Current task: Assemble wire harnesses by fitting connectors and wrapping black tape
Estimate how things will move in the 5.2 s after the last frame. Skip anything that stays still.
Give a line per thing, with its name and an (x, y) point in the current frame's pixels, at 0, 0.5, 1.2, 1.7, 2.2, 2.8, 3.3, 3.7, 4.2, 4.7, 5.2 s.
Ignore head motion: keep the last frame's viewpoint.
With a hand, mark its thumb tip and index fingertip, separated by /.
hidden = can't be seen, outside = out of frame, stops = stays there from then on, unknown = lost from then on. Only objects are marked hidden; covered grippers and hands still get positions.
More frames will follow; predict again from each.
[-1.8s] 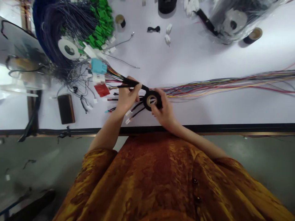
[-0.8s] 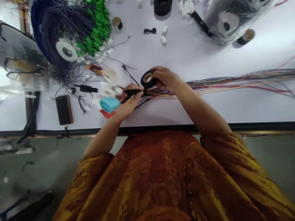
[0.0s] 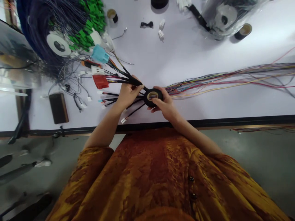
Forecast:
black tape roll: (153, 98) (153, 98) (147, 83) (145, 78) stops
multicolored wire harness with connectors: (141, 87) (141, 88) (145, 93) (145, 93) (147, 95) (148, 92) (148, 89) (147, 92) (146, 91) stops
left hand: (146, 86)/(140, 87) (145, 87)/(140, 88) (146, 92)/(145, 91) (142, 84)/(141, 85) (138, 101)/(141, 97) (141, 95)/(144, 93) (144, 96)/(146, 96) (145, 92)/(143, 90) (144, 89)/(142, 89) (143, 87)/(141, 87) (141, 88)/(140, 89)
right hand: (153, 96)/(154, 86) (152, 96)/(152, 86) (155, 80)/(155, 80) (162, 85)/(164, 79) (152, 95)/(152, 90) (151, 93)/(152, 91) (149, 91)/(151, 88) (150, 95)/(150, 91) (148, 94)/(150, 91) (152, 91)/(153, 86) (223, 77)/(224, 78)

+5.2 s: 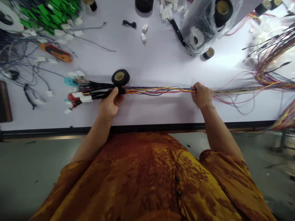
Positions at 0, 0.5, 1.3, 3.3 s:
multicolored wire harness with connectors: (124, 90) (125, 99) (128, 95) (125, 90)
left hand: (118, 88)/(117, 90) (119, 97)/(118, 91) (121, 95)/(116, 90) unknown
right hand: (193, 88)/(194, 88) (188, 92)/(188, 90) (194, 87)/(196, 90) (127, 93)/(127, 93)

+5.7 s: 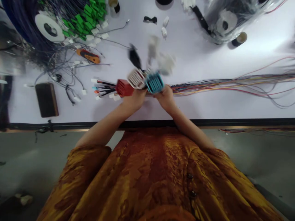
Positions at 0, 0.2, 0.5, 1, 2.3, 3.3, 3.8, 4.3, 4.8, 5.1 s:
multicolored wire harness with connectors: (149, 90) (148, 90) (146, 90) (147, 90) (147, 92) (141, 88) (143, 88) stops
right hand: (148, 90)/(147, 86) (153, 78)/(154, 75) (153, 92)/(157, 84) (152, 93)/(152, 90) (148, 93)/(150, 95) (237, 80)/(237, 83) (206, 83)/(202, 85) (201, 81)/(200, 85) (202, 78)/(196, 80) (197, 80)/(194, 82)

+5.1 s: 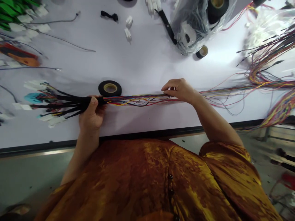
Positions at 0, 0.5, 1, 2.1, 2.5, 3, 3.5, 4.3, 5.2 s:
black tape roll: (110, 88) (110, 88) (110, 88) (110, 88) (110, 88) (110, 88) (110, 88) (110, 88) (101, 100)
multicolored wire harness with connectors: (103, 101) (103, 100) (107, 101) (109, 102) (111, 102) (111, 99) (110, 100) (107, 101) (105, 112)
left hand: (96, 96)/(94, 98) (96, 96)/(94, 98) (96, 94)/(98, 97) (100, 107)/(101, 103) (104, 106)/(103, 100) (105, 103)/(103, 103) (105, 103)/(103, 103) (103, 106)/(103, 105) (99, 114)/(103, 109)
right hand: (164, 91)/(162, 93) (161, 92)/(167, 97) (161, 94)/(159, 97) (161, 98)/(162, 101) (161, 99)/(161, 100) (161, 100)/(162, 102) (123, 108)/(124, 97) (112, 105)/(115, 104) (108, 115)/(112, 114)

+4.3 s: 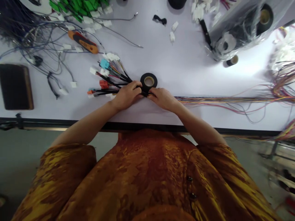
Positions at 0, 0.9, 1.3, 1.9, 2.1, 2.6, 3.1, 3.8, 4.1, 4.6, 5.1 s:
black tape roll: (149, 81) (150, 87) (151, 91) (154, 94) (154, 95) (154, 90) (154, 83) (156, 83) (156, 85) (154, 85) (149, 82)
multicolored wire harness with connectors: (145, 91) (150, 100) (151, 100) (149, 100) (149, 99) (145, 95) (143, 91) (148, 92) (151, 91) (148, 92) (151, 95)
left hand: (142, 95)/(141, 95) (151, 100)/(149, 97) (152, 102)/(149, 98) (149, 97)/(147, 97) (151, 98)/(146, 97) (145, 93)/(142, 93) (144, 88)/(140, 88) (147, 90)/(142, 90) (144, 84)/(144, 88) (146, 87)/(143, 90) (148, 92)/(146, 91)
right hand: (149, 95)/(149, 95) (151, 103)/(151, 103) (150, 101)/(150, 102) (149, 102)/(151, 100) (148, 102)/(150, 100) (187, 98)/(188, 98) (232, 98)/(228, 102) (197, 94)/(193, 97) (199, 96)/(195, 100) (190, 98)/(186, 100) (148, 78)/(153, 84)

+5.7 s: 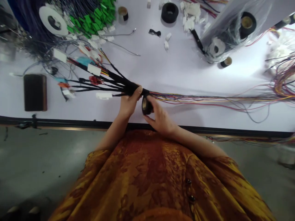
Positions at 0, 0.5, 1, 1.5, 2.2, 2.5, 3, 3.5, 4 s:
black tape roll: (147, 105) (151, 104) (153, 107) (146, 77) (145, 104) (149, 85) (149, 87) (148, 90) (142, 85)
multicolored wire harness with connectors: (146, 93) (147, 96) (152, 96) (148, 93) (149, 95) (151, 94) (150, 94) (155, 97) (149, 96)
left hand: (142, 87)/(141, 89) (143, 97)/(142, 93) (150, 100)/(149, 95) (144, 94)/(143, 91) (145, 91)/(143, 90) (151, 92)/(148, 90) (152, 92)/(148, 93) (155, 97)/(153, 97) (149, 100)/(148, 99)
right hand: (145, 114)/(142, 97) (157, 110)/(150, 110) (145, 105)/(145, 98) (135, 79)/(142, 82) (151, 104)/(152, 98) (147, 97)/(151, 93) (141, 81)/(145, 82) (167, 86)/(169, 99) (137, 83)/(138, 83)

